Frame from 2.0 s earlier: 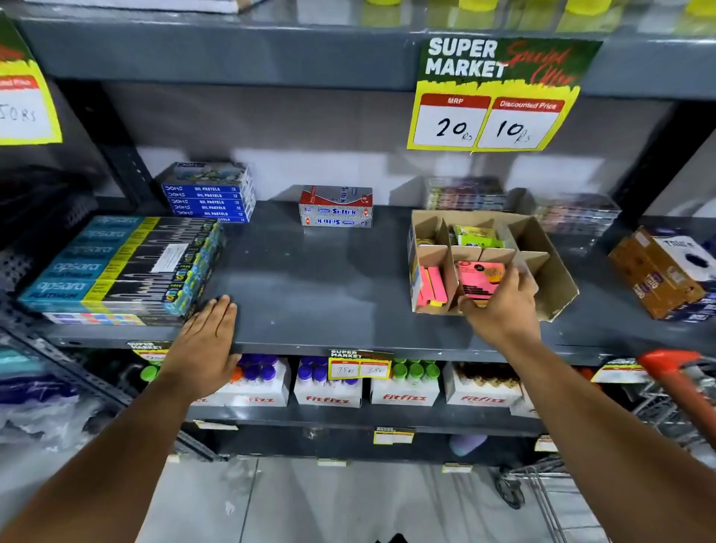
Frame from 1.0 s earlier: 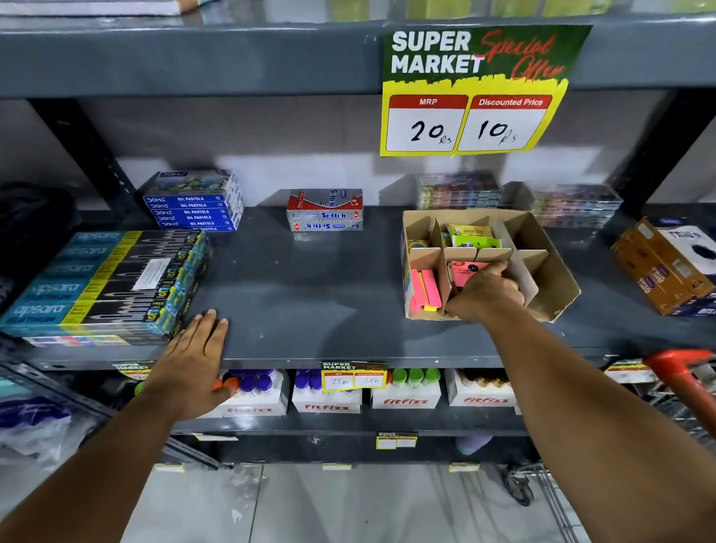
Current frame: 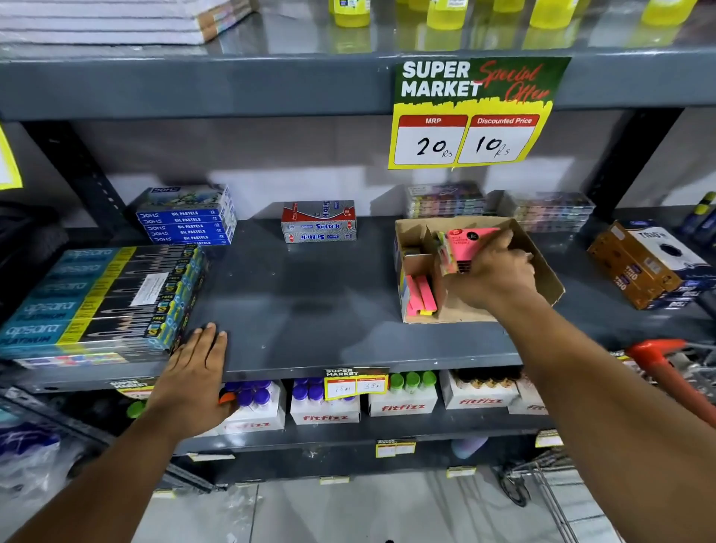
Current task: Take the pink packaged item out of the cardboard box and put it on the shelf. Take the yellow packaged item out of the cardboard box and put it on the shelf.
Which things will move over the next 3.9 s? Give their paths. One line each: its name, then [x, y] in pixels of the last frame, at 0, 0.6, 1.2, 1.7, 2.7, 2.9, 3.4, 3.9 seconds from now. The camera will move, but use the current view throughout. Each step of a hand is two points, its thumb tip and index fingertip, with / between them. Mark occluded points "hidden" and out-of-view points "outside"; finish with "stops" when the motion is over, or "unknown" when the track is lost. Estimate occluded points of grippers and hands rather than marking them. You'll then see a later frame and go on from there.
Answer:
pink sticky note pack: [471, 245] [348, 259] [339, 302] [335, 301] [276, 274] [276, 275] [286, 281] [286, 281]
orange sticky note pack: hidden hidden hidden hidden [359, 310] [359, 310] [335, 306] [322, 292]
right hand: [443, 272]/[514, 225] [331, 294]/[389, 242] [310, 328]/[378, 276] [314, 310]/[382, 263] [264, 284]/[315, 241] [262, 286]/[313, 246] [313, 307]/[362, 276] [297, 301]/[347, 263]

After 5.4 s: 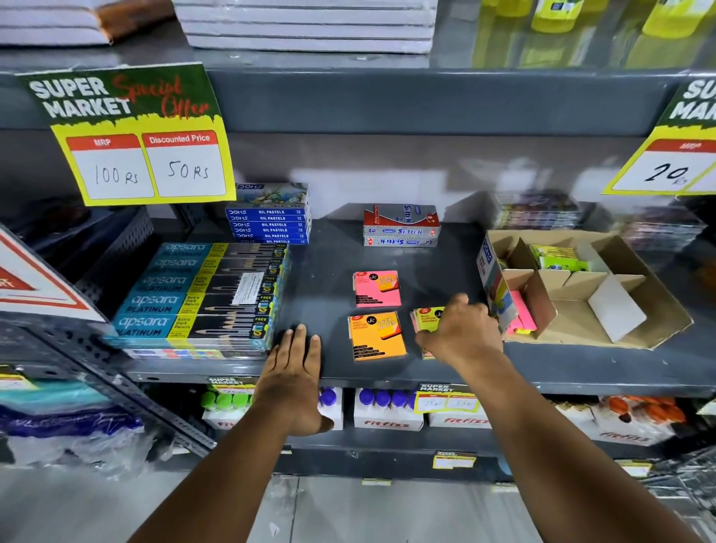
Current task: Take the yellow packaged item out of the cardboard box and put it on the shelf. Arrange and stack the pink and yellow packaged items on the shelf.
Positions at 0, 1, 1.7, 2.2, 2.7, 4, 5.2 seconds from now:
yellow sticky note pack: [428, 320] [420, 275] [429, 280] stops
pink sticky note pack: hidden [441, 333] [428, 324] [412, 277] [364, 278] [374, 287] [374, 287]
orange sticky note pack: hidden hidden hidden [436, 332] [436, 332] [394, 306] [365, 335]
right hand: [418, 334]/[455, 309] [406, 283]/[446, 255] [417, 340]/[454, 305] [401, 285]/[433, 260] [352, 289]/[391, 255] [385, 322]/[419, 288] [418, 316]/[455, 291]

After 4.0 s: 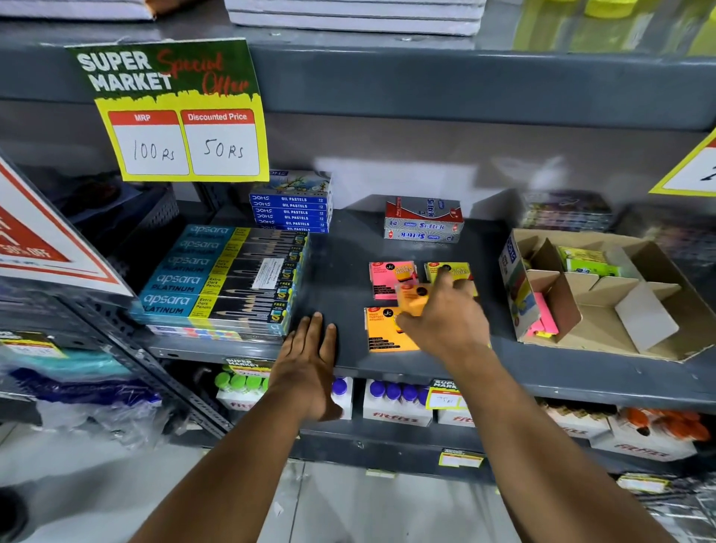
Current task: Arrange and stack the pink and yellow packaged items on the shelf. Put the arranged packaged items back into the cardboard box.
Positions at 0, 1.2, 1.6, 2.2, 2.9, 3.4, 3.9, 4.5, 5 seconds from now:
orange sticky note pack: [415, 299] [385, 326] [385, 326] [385, 326] [385, 326] [385, 326] [385, 326] [385, 326] hidden
yellow sticky note pack: hidden [451, 295] [440, 263] [440, 267] [412, 251] [388, 270] [387, 268] [391, 289] [391, 309]
right hand: [402, 316]/[439, 284] [435, 312]/[475, 289] [427, 273]/[465, 252] [422, 278]/[472, 247] [393, 265]/[441, 242] [367, 286]/[423, 252] [364, 288]/[425, 253] [369, 314]/[432, 272] [359, 334]/[433, 290]

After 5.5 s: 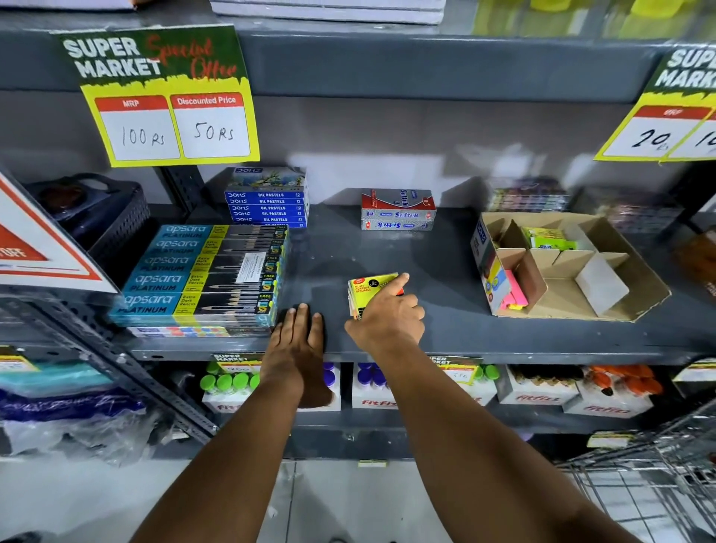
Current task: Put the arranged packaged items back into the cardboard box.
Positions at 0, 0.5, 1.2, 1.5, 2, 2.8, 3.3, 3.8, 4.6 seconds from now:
yellow sticky note pack: [371, 292] [374, 289] [459, 235] [587, 219] [576, 264] [564, 285] [564, 281] [565, 281] [553, 285]
right hand: [350, 322]/[411, 272] [349, 323]/[409, 273] [441, 270]/[497, 235] [548, 254]/[617, 224] [543, 294]/[619, 259] [540, 309]/[604, 283] [571, 278]/[566, 281] [565, 278]/[588, 285] [587, 270]/[570, 271]

